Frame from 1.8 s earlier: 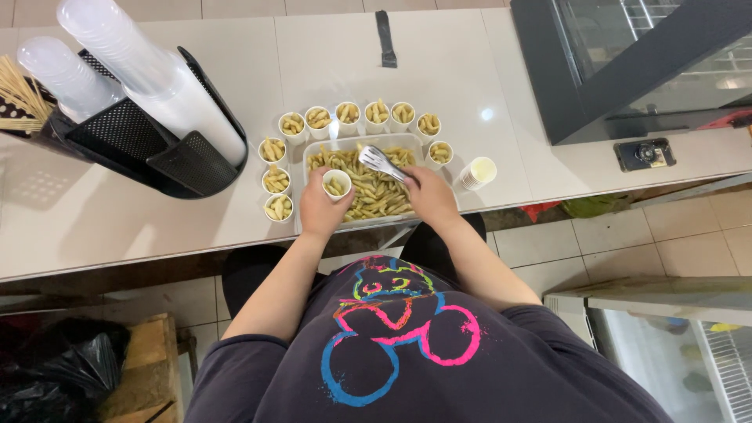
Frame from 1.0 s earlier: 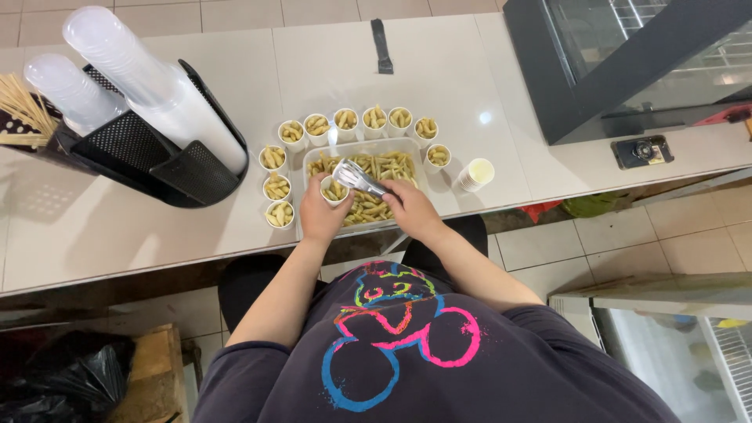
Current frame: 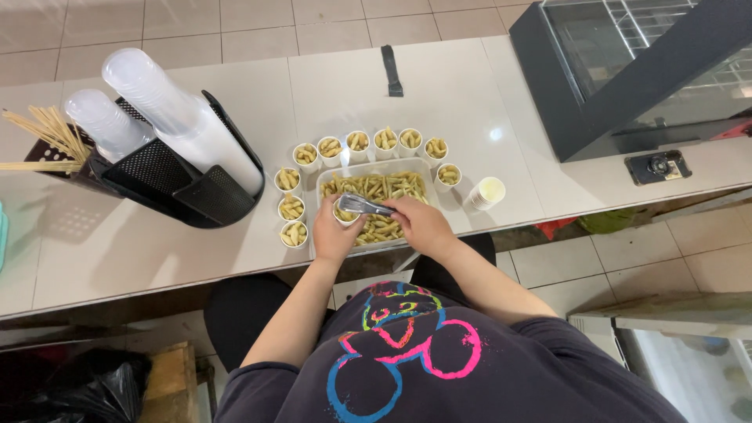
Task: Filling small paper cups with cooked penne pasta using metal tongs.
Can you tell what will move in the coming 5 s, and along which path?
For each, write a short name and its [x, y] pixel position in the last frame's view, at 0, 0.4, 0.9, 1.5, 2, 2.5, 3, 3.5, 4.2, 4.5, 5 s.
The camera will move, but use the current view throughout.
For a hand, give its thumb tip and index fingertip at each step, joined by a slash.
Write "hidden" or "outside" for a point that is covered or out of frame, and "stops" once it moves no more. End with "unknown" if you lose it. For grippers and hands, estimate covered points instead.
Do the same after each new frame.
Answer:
metal tongs: [365, 207] [388, 185] [412, 194] [381, 227] [374, 227] [387, 203] [410, 187] [405, 193] [404, 192] [393, 202] [386, 199]
right hand: [393, 216]/[385, 204] [406, 198]/[401, 186] [428, 209]/[427, 209] [389, 237]/[386, 229] [389, 233]/[385, 224] [399, 215]/[395, 210] [422, 203]/[422, 200] [416, 205]/[417, 200] [415, 208]/[418, 202] [408, 207]/[412, 207] [400, 206]/[401, 207]

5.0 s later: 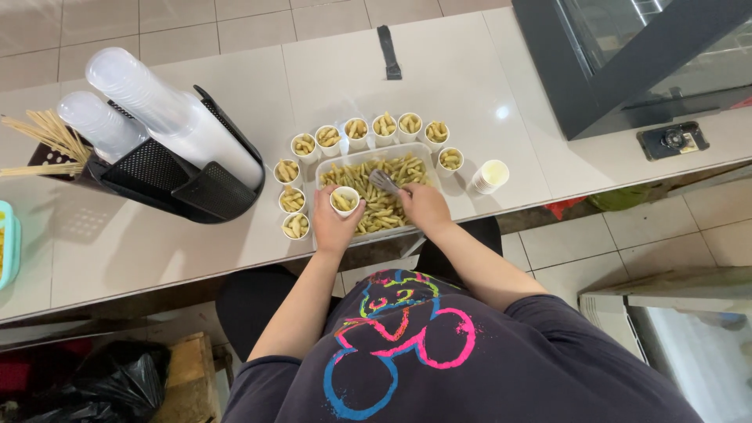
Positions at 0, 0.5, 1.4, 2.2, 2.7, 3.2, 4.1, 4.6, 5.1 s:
small white paper cup of penne: [344, 201] [344, 200] [343, 199] [344, 199] [344, 199] [345, 199] [342, 200] [337, 199] [338, 184]
metal tongs: [387, 184] [394, 175] [362, 196] [386, 198] [432, 205] [398, 214] [380, 215] [381, 195] [409, 176]
left hand: [362, 202]/[338, 188] [362, 202]/[338, 188] [362, 204]/[335, 186] [361, 201]/[337, 186] [363, 201]/[338, 187] [364, 201]/[339, 188] [363, 201]/[337, 187] [358, 198]/[332, 185] [359, 189]/[340, 171]
right hand: [400, 190]/[402, 191] [411, 185]/[412, 183] [384, 212]/[381, 197] [398, 204]/[401, 201] [458, 194]/[455, 197] [419, 210]/[417, 212] [382, 216]/[385, 215] [392, 192]/[393, 201] [427, 187]/[427, 187]

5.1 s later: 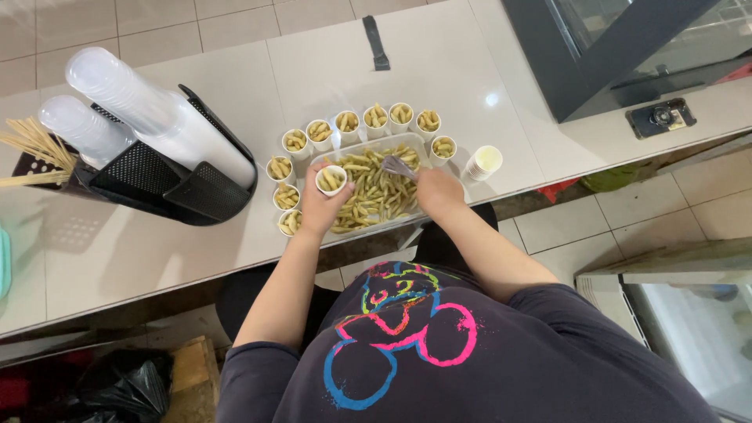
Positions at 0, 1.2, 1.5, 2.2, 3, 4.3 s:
metal tongs: [402, 169] [375, 188] [375, 186] [375, 186] [376, 190] [370, 170]
right hand: [421, 180]/[421, 180] [393, 196]/[396, 199] [391, 197]/[395, 198] [391, 197]/[395, 198] [391, 198]/[398, 200] [392, 184]/[391, 174]

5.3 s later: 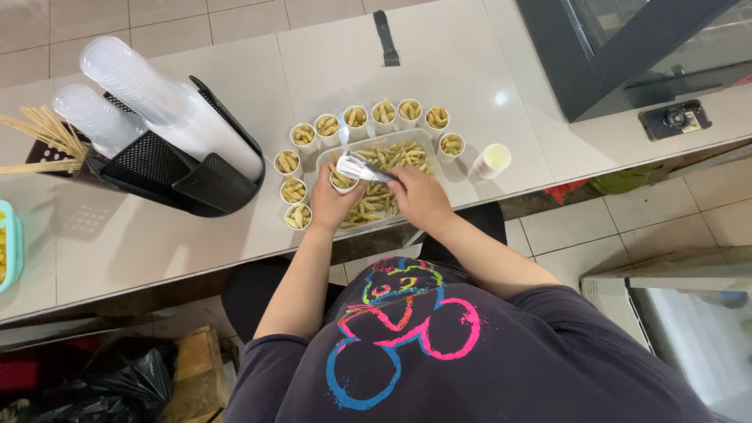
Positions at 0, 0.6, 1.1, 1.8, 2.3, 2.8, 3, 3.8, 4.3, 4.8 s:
metal tongs: [367, 172] [362, 167] [366, 168] [370, 167] [390, 155] [378, 194] [378, 194] [376, 168] [370, 173] [369, 173]
right hand: [391, 183]/[390, 175] [386, 182]/[385, 168] [388, 180]/[387, 172] [394, 179]/[391, 170] [411, 170]/[413, 161] [393, 198]/[400, 201] [395, 198]/[398, 200] [403, 178]/[400, 167] [397, 182]/[394, 174] [397, 181]/[394, 175]

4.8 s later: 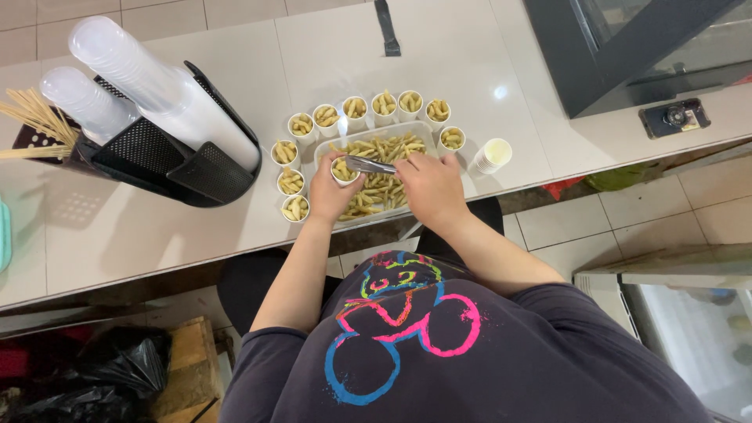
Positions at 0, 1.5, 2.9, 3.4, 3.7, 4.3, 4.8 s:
small white paper cup of penne: [344, 172] [340, 169] [336, 167] [333, 167] [324, 183] [339, 189] [344, 192]
metal tongs: [371, 166] [395, 152] [381, 193] [364, 195] [370, 184] [406, 150] [401, 163]
left hand: [364, 177]/[343, 156] [361, 174]/[338, 156] [357, 170]/[335, 154] [355, 171]/[332, 154] [347, 185]/[325, 169] [358, 190]/[335, 173] [361, 193]/[339, 177]
right hand: [399, 175]/[397, 168] [416, 163]/[419, 157] [383, 203]/[386, 201] [372, 191]/[379, 199] [382, 181]/[385, 186] [424, 163]/[426, 167] [425, 182]/[420, 170]

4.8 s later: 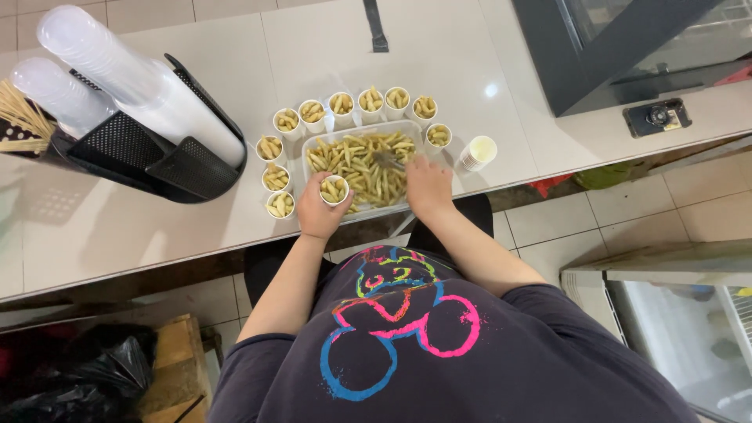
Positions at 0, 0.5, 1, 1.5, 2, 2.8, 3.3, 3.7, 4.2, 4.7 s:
metal tongs: [391, 161] [386, 164] [379, 157] [398, 149] [376, 159] [393, 159] [403, 174] [395, 154] [389, 168] [387, 176]
right hand: [416, 181]/[410, 169] [412, 172]/[407, 164] [403, 172]/[398, 163] [420, 164]/[418, 154] [404, 175]/[396, 158] [421, 175]/[412, 159] [429, 176]/[423, 173] [422, 169]/[414, 153] [420, 178]/[407, 161] [409, 182]/[406, 175]

